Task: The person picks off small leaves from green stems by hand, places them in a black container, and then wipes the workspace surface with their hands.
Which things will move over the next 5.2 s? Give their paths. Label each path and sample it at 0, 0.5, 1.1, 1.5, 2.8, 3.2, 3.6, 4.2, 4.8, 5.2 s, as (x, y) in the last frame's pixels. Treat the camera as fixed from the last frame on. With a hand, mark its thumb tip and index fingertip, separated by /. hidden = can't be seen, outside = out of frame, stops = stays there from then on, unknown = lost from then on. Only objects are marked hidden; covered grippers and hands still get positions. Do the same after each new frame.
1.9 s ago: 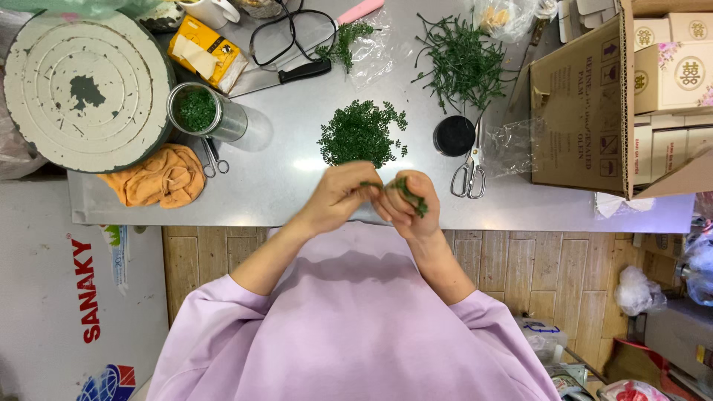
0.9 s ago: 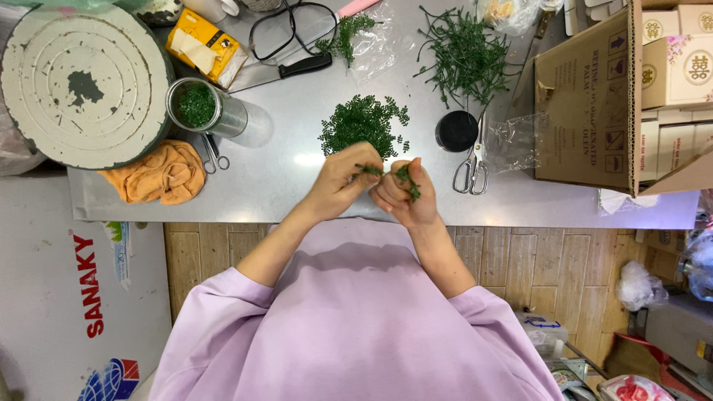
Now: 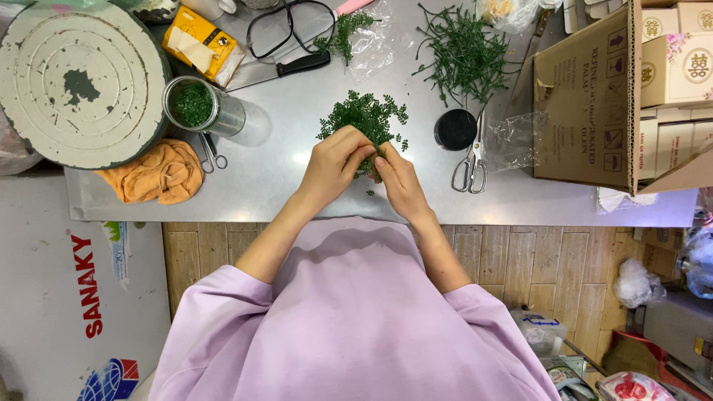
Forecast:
green leafy sprig: (375, 159) (408, 176) (449, 177) (403, 162) (374, 155) (412, 180) (381, 169) (378, 185) (351, 146) (391, 167)
left hand: (369, 149)/(366, 146) (370, 167)/(374, 159) (350, 160)/(346, 177) (351, 138)/(343, 134) (367, 155)/(368, 175) (334, 165)/(333, 188) (382, 180)/(374, 177) (366, 213)/(367, 204) (350, 154)/(346, 167) (365, 182)/(367, 195)
right hand: (380, 159)/(375, 166) (417, 165)/(418, 188) (454, 161)/(439, 183) (414, 152)/(402, 153) (392, 150)/(379, 149) (445, 175)/(433, 203) (391, 172)/(381, 187) (400, 199)/(395, 215) (368, 145)/(357, 144) (397, 173)/(398, 180)

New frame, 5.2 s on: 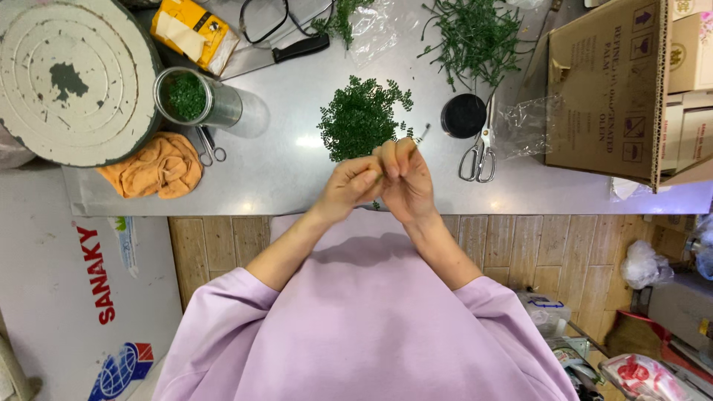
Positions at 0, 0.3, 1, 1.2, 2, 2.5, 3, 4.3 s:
green leafy sprig: (399, 158) (424, 129) (469, 81) hidden hidden hidden hidden hidden
green leafy sprig: hidden hidden hidden hidden (343, 21) (326, 71) (366, 143) (376, 186)
green leafy sprig: hidden hidden hidden hidden outside (388, 34) stops
left hand: (371, 173)/(372, 187) (323, 128)/(331, 144) (378, 189)/(396, 181) (379, 171)/(399, 157) (339, 106)/(330, 86) (323, 77)/(329, 88) (362, 144)/(352, 149) (365, 174)/(355, 165)
right hand: (405, 165)/(405, 172) (443, 139)/(432, 146) (484, 75)/(473, 79) (490, 66)/(492, 56) (354, 48)/(360, 54) (373, 77)/(382, 56) (363, 165)/(370, 167) (372, 179)/(368, 188)

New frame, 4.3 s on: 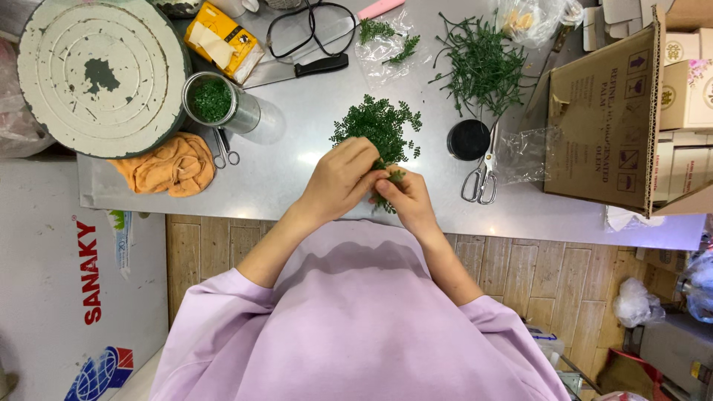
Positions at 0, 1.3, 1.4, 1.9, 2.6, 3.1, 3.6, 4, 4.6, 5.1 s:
green leafy sprig: (388, 186) (447, 209) (463, 194) (397, 170) (421, 183) (400, 169) (463, 168) (411, 152) (440, 172) (387, 157)
left hand: (380, 173)/(371, 164) (346, 169)/(349, 191) (327, 160)/(333, 183) (397, 176)/(385, 156) (339, 144)/(343, 165) (387, 165)/(377, 155) (341, 152)/(346, 166) (376, 143)/(374, 137) (333, 148)/(339, 172) (389, 163)/(386, 154)
right hand: (384, 180)/(379, 190) (434, 193)/(438, 214) (467, 183)/(456, 210) (390, 172)/(402, 169) (455, 178)/(431, 195) (389, 176)/(390, 183) (479, 162)/(454, 192) (408, 163)/(403, 166) (451, 173)/(442, 194) (386, 169)/(393, 170)

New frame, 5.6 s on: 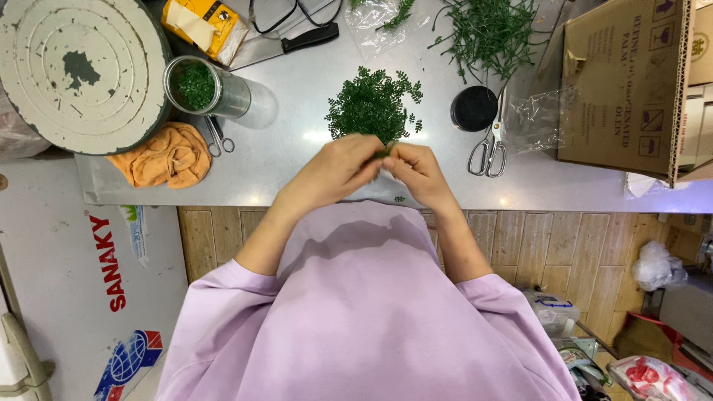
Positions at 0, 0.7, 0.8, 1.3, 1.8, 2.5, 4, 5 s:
green leafy sprig: (384, 151) (368, 137) (368, 139) (381, 161) (343, 162) (375, 164) (385, 143) hidden
green leafy sprig: (398, 16) (398, 16) (398, 16) (398, 16) (398, 16) (398, 16) (398, 16) outside
left hand: (380, 163)/(376, 156) (361, 143)/(365, 135) (363, 141)/(368, 133) (382, 183)/(378, 177) (349, 167)/(349, 169) (368, 159)/(370, 171) (372, 147)/(380, 134) (358, 156)/(362, 147)
right hand: (384, 161)/(389, 171) (391, 138)/(392, 127) (387, 137)/(390, 121) (391, 179)/(397, 187) (428, 150)/(426, 175) (383, 160)/(379, 175) (392, 152)/(379, 150) (397, 19)/(397, 31)

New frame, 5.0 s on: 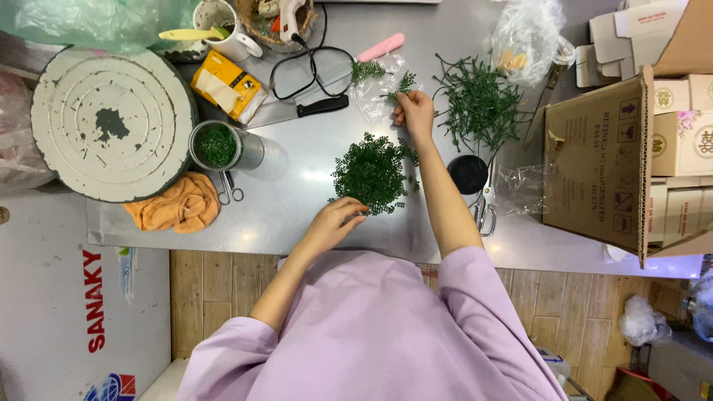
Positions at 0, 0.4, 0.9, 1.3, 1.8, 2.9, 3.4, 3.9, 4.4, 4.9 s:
green leafy sprig: (402, 86) (378, 214) (369, 286) (396, 335) (398, 268) (406, 295) (403, 258) (393, 264) (398, 278) (407, 314)
left hand: (363, 217)/(366, 208) (369, 192)/(374, 187) (370, 261)/(367, 255) (356, 290)/(376, 297) (362, 203)/(365, 184) (386, 255)/(386, 251) (380, 210)/(385, 190) (378, 238)/(375, 233) (380, 247)/(389, 230) (388, 269)/(384, 268)
right hand: (399, 94)/(399, 102) (388, 210)/(382, 196) (382, 261)/(391, 270) (427, 286)/(416, 292) (401, 237)/(394, 250) (416, 255)/(414, 269) (418, 223)/(399, 242) (395, 229)/(387, 241) (398, 234)/(386, 248) (413, 258)/(414, 269)

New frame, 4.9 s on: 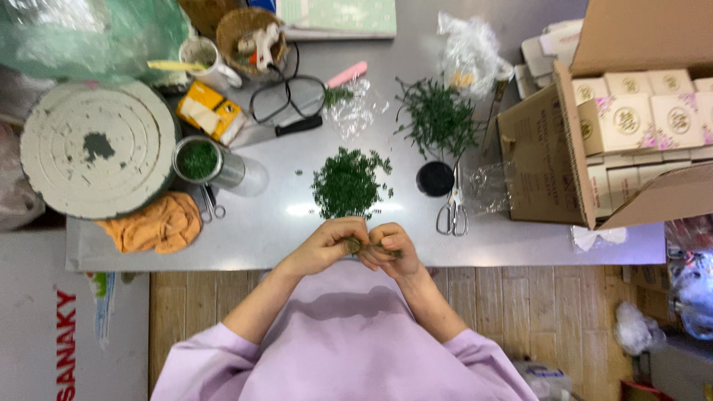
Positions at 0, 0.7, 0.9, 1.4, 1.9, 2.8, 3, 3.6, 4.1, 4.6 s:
green leafy sprig: (373, 247) (369, 205) (364, 210) (366, 242) (364, 225) (369, 220) (376, 235) (374, 202) (365, 228) (365, 218)
left hand: (365, 247)/(362, 247) (350, 203)/(348, 193) (359, 213)/(361, 206) (353, 247)/(358, 242) (366, 238)/(376, 222) (371, 228)/(372, 218) (369, 254)/(361, 252) (345, 193)/(343, 189) (358, 224)/(355, 231) (357, 229)/(353, 229)
right hand: (388, 236)/(392, 251) (377, 209)/(362, 212) (372, 214)/(360, 215) (369, 248)/(381, 245) (393, 232)/(371, 239) (392, 225)/(398, 247) (400, 245)/(405, 260) (381, 204)/(362, 211) (372, 231)/(374, 242) (367, 229)/(370, 242)

